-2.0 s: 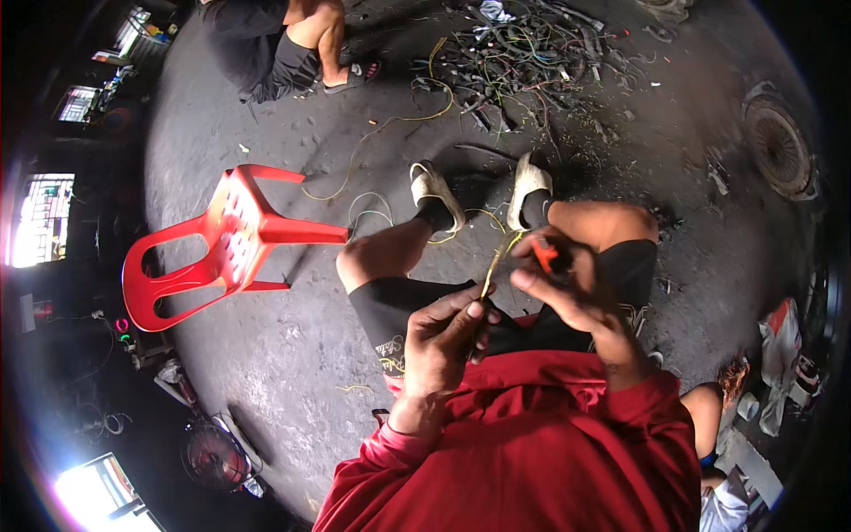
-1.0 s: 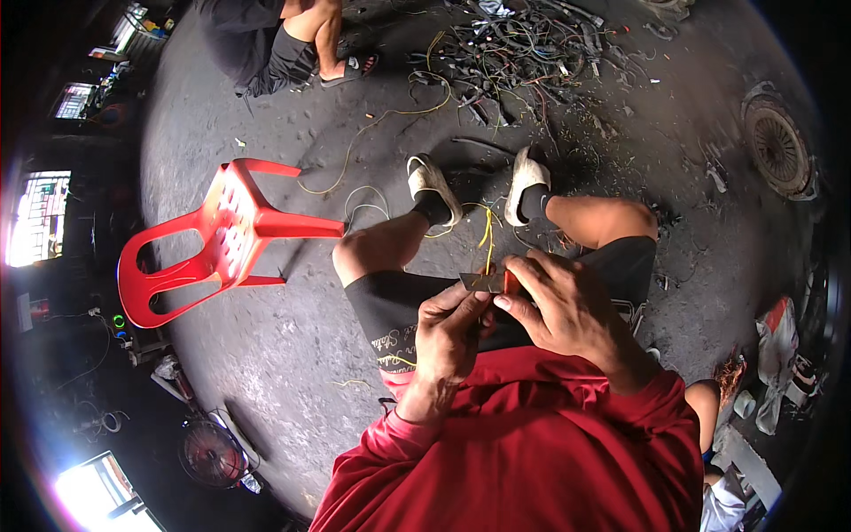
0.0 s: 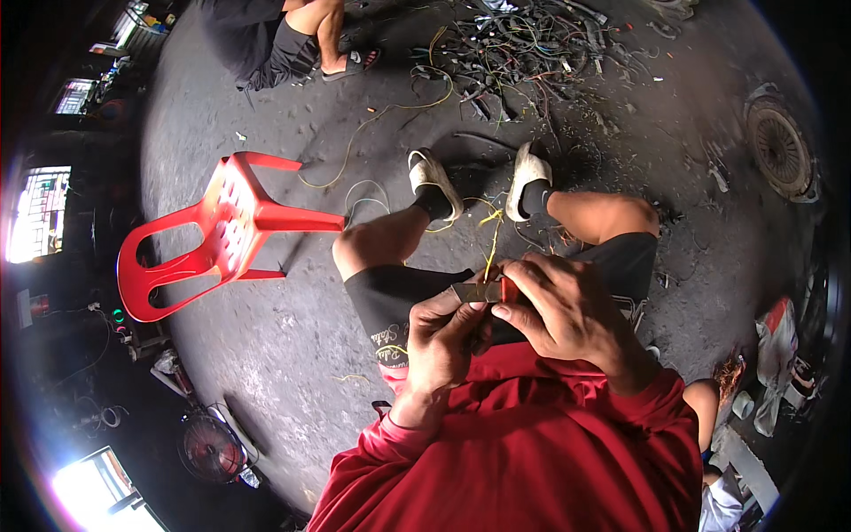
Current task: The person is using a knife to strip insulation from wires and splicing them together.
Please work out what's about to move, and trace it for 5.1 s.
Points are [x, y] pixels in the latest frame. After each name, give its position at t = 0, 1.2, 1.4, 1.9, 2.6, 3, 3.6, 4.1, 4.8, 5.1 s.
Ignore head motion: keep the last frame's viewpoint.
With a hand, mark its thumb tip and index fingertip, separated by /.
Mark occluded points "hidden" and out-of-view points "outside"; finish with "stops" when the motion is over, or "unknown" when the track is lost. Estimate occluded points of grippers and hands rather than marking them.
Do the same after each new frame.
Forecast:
orange utility knife: [507, 290] [511, 291] [509, 290] [564, 237] [508, 286] [547, 262] [534, 221] [512, 242] [499, 285] [566, 211]
yellow wire: [492, 253] [493, 253] [491, 254] [491, 248] [492, 254] [482, 251] [500, 253] [477, 246] [479, 239] [487, 249]
left hand: [477, 297]/[489, 277] [479, 300]/[495, 283] [477, 304]/[492, 287] [469, 302]/[483, 285] [474, 300]/[490, 281] [467, 300]/[478, 278] [488, 307]/[502, 296] [475, 293]/[490, 279] [468, 299]/[486, 285] [466, 304]/[478, 282]
right hand: [499, 308]/[512, 278] [504, 311]/[513, 271] [505, 308]/[514, 269] [554, 252]/[564, 224] [502, 302]/[513, 271] [540, 276]/[548, 245] [503, 240]/[508, 242] [500, 260]/[511, 248] [493, 302]/[506, 276] [549, 231]/[563, 222]

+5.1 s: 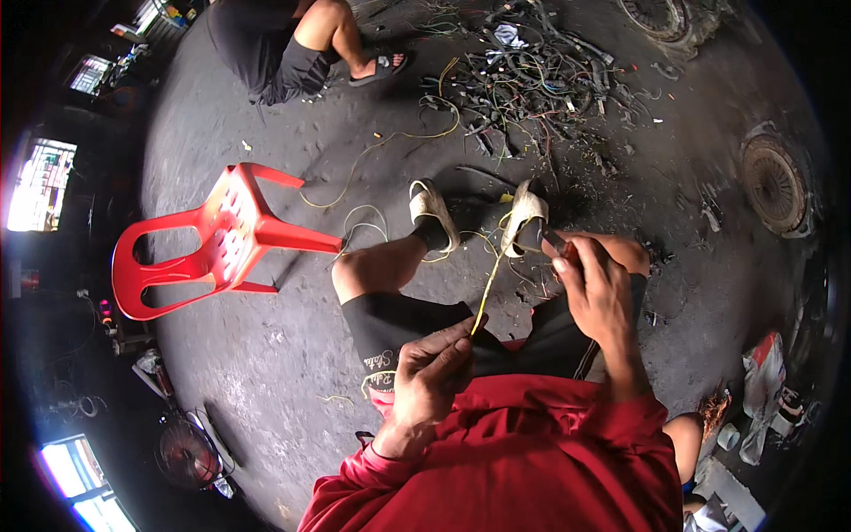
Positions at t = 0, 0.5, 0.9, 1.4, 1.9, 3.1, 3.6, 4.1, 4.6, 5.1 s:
orange utility knife: [568, 251] [508, 320] [538, 284] [509, 330] [502, 324] [533, 304] [500, 329] [552, 284] [499, 330] [537, 301]
yellow wire: [489, 283] [495, 277] [496, 294] [481, 286] [490, 291] [475, 299] [482, 291] [471, 297] [481, 292] [474, 292]
left hand: [465, 335]/[479, 314] [476, 332]/[492, 326] [469, 346]/[482, 322] [466, 330]/[483, 320] [471, 341]/[483, 323] [455, 339]/[467, 316] [466, 342]/[481, 325] [453, 336]/[464, 318] [464, 332]/[478, 324] [462, 334]/[473, 322]
right hand: [550, 270]/[564, 262] [501, 337]/[514, 312] [532, 295]/[544, 277] [502, 348]/[513, 312] [499, 336]/[510, 305] [527, 320]/[537, 294] [490, 346]/[502, 315] [540, 296]/[552, 275] [491, 348]/[501, 314] [531, 313]/[539, 296]

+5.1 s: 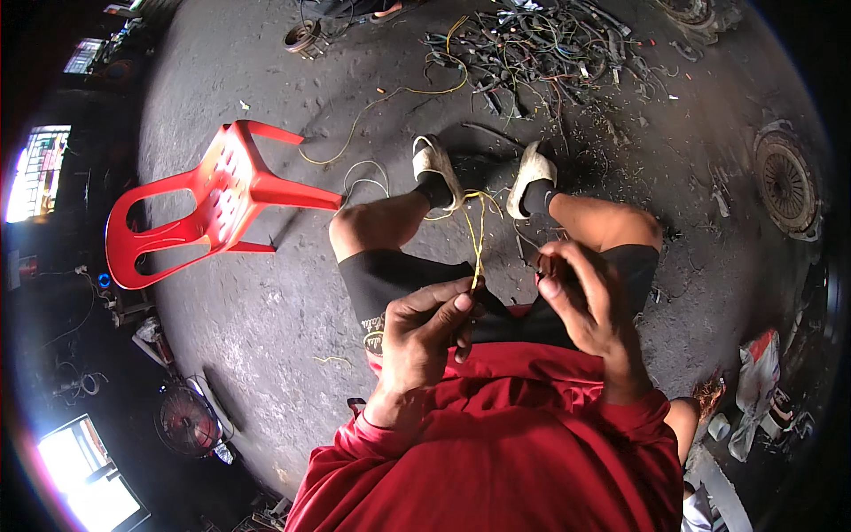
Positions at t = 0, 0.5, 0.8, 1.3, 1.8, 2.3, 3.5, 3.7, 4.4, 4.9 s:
orange utility knife: [547, 266] [546, 224] [521, 251] [507, 288] [572, 241] [511, 297] [512, 305] [512, 306] [539, 272] [531, 224]
yellow wire: [479, 253] [505, 251] [483, 245] [487, 247] [483, 254] [496, 256] [493, 263] [494, 264] [492, 268] [490, 257]
left hand: [465, 298]/[477, 285] [482, 303]/[495, 288] [472, 289]/[484, 276] [477, 298]/[491, 292] [463, 303]/[476, 285] [470, 303]/[487, 296] [471, 314]/[486, 298] [467, 311]/[484, 300] [473, 315]/[485, 292] [486, 311]/[504, 306]
right hand: [539, 278]/[549, 260] [513, 230]/[515, 243] [514, 264]/[516, 256] [500, 307]/[518, 286] [558, 256]/[571, 232] [505, 315]/[513, 283] [502, 325]/[516, 291] [502, 325]/[514, 293] [507, 291]/[514, 274] [497, 229]/[502, 237]

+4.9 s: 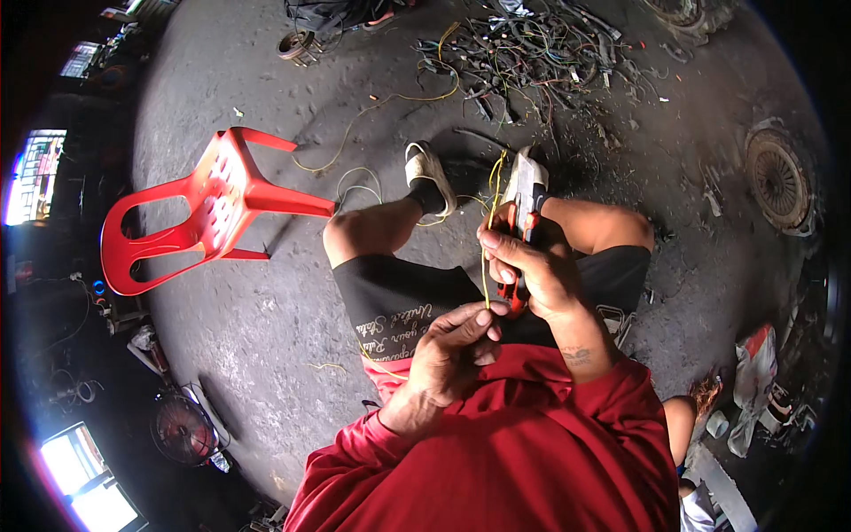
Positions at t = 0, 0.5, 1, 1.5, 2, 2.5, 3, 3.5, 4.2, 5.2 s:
orange utility knife: [524, 226] [521, 245] [527, 224] [517, 222] [492, 285] [490, 290] [512, 289] [494, 296] [494, 299] [533, 264]
yellow wire: [484, 259] [485, 236] [486, 249] [482, 250] [468, 249] [471, 248] [468, 257] [471, 255] [465, 258] [469, 265]
left hand: [480, 313]/[498, 308] [461, 283]/[479, 285] [477, 284]/[488, 284] [469, 282]/[484, 284] [461, 286]/[477, 282] [459, 293]/[476, 290] [460, 301]/[471, 284] [463, 307]/[477, 293] [461, 304]/[471, 291] [461, 307]/[471, 288]
right hand: [490, 232]/[495, 240] [485, 249]/[497, 255] [489, 233]/[497, 236] [489, 236]/[502, 233] [489, 300]/[500, 278] [486, 306]/[496, 283] [510, 302]/[518, 278] [490, 313]/[497, 280] [492, 315]/[498, 285] [530, 279]/[537, 257]

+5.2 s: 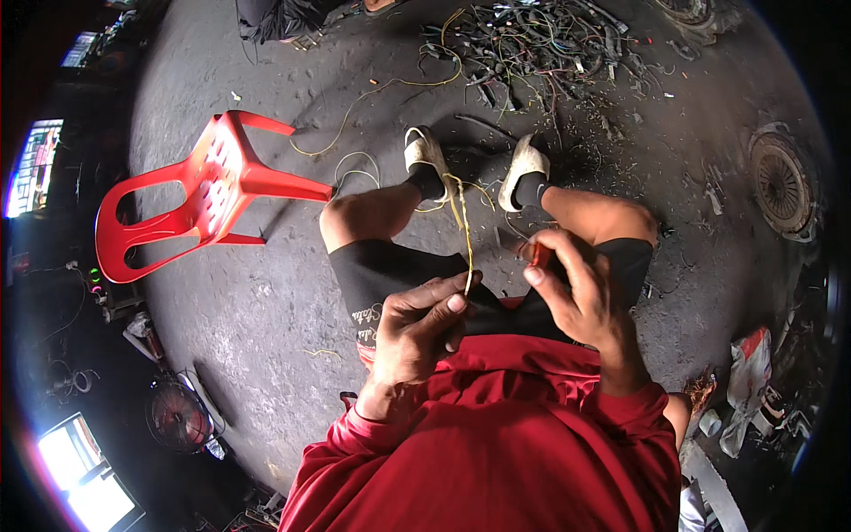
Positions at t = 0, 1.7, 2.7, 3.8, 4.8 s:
orange utility knife: [536, 254] [547, 237] [517, 278] [493, 295] [491, 297]
right hand: [532, 269]/[540, 247] [529, 258]/[541, 240] [514, 294]/[526, 266] [493, 315]/[503, 281] [488, 317]/[499, 284]

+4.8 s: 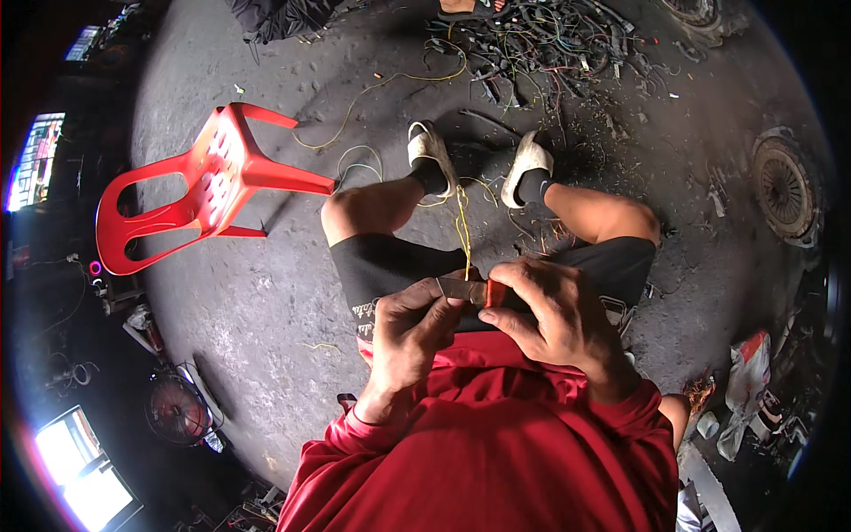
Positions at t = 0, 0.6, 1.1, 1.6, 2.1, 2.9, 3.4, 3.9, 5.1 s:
orange utility knife: [492, 293] [498, 283] [507, 291] [512, 275] [500, 278] [485, 277] [484, 279] [489, 286] [495, 288]
yellow wire: [467, 246] [471, 243] [471, 245] [469, 255] [477, 263] [466, 239] [471, 240] [464, 242] [470, 246]
left hand: [458, 294]/[471, 284] [458, 295]/[470, 280] [458, 302]/[468, 287] [454, 302]/[466, 288] [464, 292]/[477, 278] [451, 277]/[466, 265] [454, 287]/[471, 276] [450, 283]/[467, 271] [456, 297]/[473, 287]
right hand: [489, 313]/[501, 279] [491, 304]/[502, 268] [503, 308]/[515, 274] [519, 272]/[528, 249] [503, 282]/[490, 256] [483, 295]/[491, 260] [485, 293]/[492, 269] [489, 303]/[496, 270] [495, 308]/[498, 273]

